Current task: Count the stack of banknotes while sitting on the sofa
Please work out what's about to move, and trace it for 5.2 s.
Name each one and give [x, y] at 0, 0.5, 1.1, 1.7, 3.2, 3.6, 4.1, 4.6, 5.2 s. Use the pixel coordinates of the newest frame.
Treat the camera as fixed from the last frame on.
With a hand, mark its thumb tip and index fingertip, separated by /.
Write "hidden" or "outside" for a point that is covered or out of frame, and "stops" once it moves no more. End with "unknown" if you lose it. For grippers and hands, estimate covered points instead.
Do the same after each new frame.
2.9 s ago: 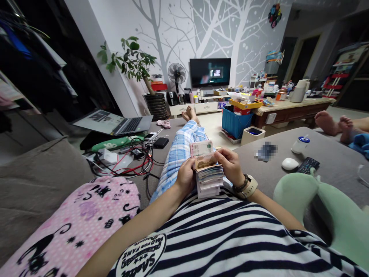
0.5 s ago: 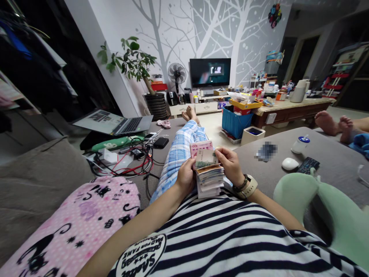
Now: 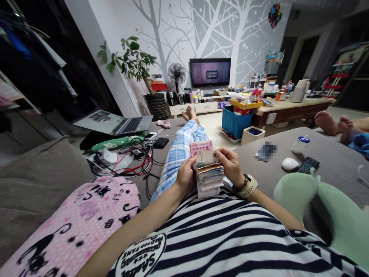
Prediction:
right hand: [216, 151]/[216, 159] [224, 146]/[218, 159] [218, 148]/[219, 160] [218, 149]/[219, 159] [216, 148]/[219, 160] [218, 148]/[220, 161] stops

